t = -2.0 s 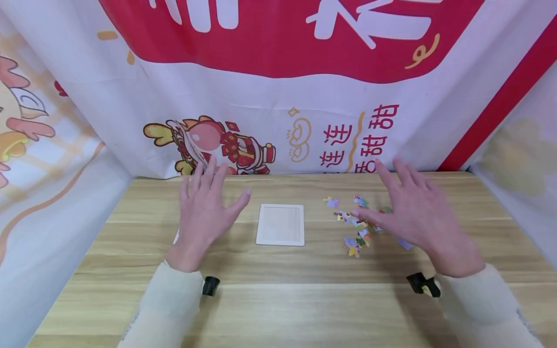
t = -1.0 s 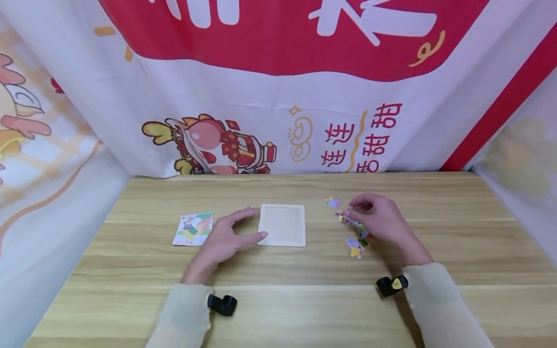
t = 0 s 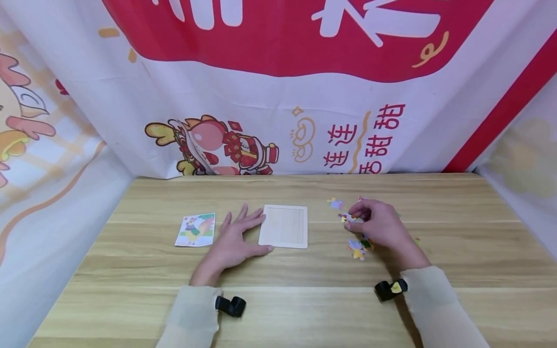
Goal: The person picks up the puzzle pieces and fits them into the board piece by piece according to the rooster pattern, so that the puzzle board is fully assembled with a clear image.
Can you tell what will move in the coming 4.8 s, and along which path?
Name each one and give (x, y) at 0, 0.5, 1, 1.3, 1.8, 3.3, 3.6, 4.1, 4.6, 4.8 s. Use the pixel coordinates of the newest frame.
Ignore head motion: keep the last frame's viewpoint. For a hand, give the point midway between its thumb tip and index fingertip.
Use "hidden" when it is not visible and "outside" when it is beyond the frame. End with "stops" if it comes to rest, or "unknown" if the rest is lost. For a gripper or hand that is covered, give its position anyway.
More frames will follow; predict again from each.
white, red and yellow puzzle piece: (346, 218) (346, 219) (345, 218) (344, 219) (343, 218) (309, 211) (298, 215) (287, 214) (277, 214) (274, 212)
right hand: (344, 219) (344, 219) (341, 219) (341, 219) (340, 217) (305, 207) (296, 211) (284, 210) (274, 208) (272, 207)

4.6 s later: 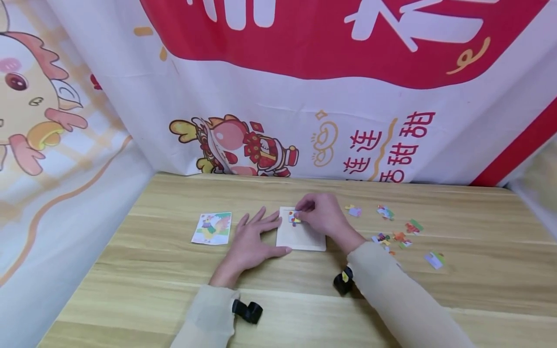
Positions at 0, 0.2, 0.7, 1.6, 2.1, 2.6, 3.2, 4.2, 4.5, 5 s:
right hand: (291, 212) (289, 211) (286, 212) (287, 217) (288, 215) (288, 214) (289, 213) (361, 215) (379, 223) (403, 223)

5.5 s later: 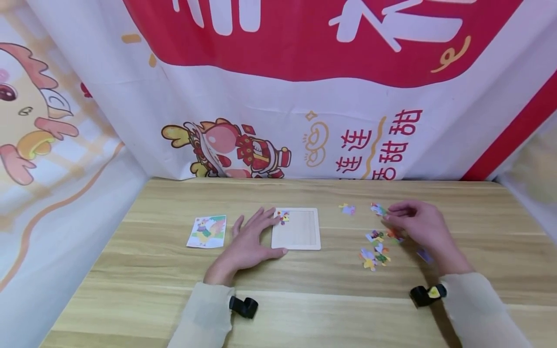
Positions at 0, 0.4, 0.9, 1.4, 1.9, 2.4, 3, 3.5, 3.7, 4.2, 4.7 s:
blue, teal and red puzzle piece: (379, 210) (377, 208) (376, 209) (374, 207) (368, 207) (347, 210) (322, 215) (304, 216) (299, 215) (294, 214) (292, 214)
right hand: (381, 212) (377, 209) (376, 212) (374, 209) (370, 206) (347, 208) (323, 212) (306, 212) (301, 212) (295, 210) (294, 211)

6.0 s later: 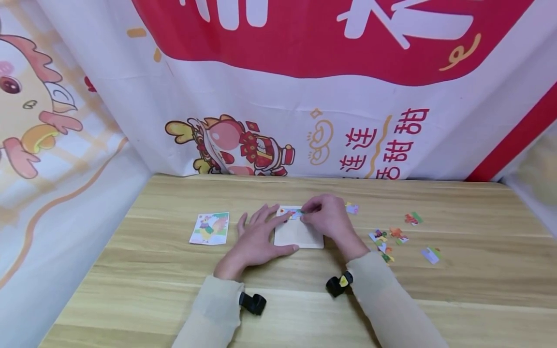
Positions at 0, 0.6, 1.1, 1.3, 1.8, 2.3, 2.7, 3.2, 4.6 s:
right hand: (297, 213) (297, 214) (297, 214) (297, 214) (297, 214) (298, 213) (299, 213) (320, 199) (392, 209)

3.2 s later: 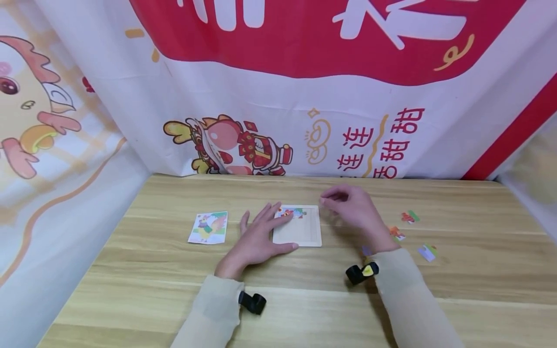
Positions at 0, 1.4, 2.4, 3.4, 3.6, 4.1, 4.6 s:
green and orange-red puzzle piece: (410, 217) (410, 217) (410, 217) (409, 217) (409, 216) (408, 216) (389, 209)
right hand: (318, 198) (388, 207) (420, 223) (408, 217) (409, 217) (410, 212) (386, 202)

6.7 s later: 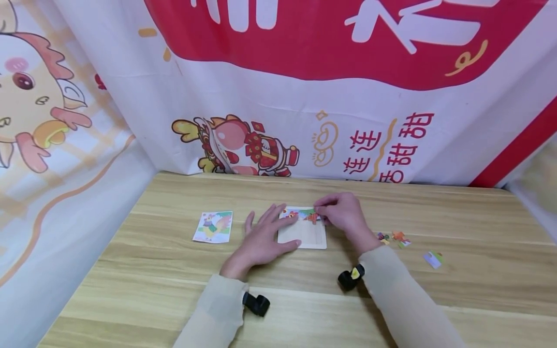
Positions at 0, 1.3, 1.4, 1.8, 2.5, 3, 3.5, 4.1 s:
right hand: (312, 207) (311, 211) (311, 211) (311, 211) (313, 205) (339, 192) (362, 203) (374, 234)

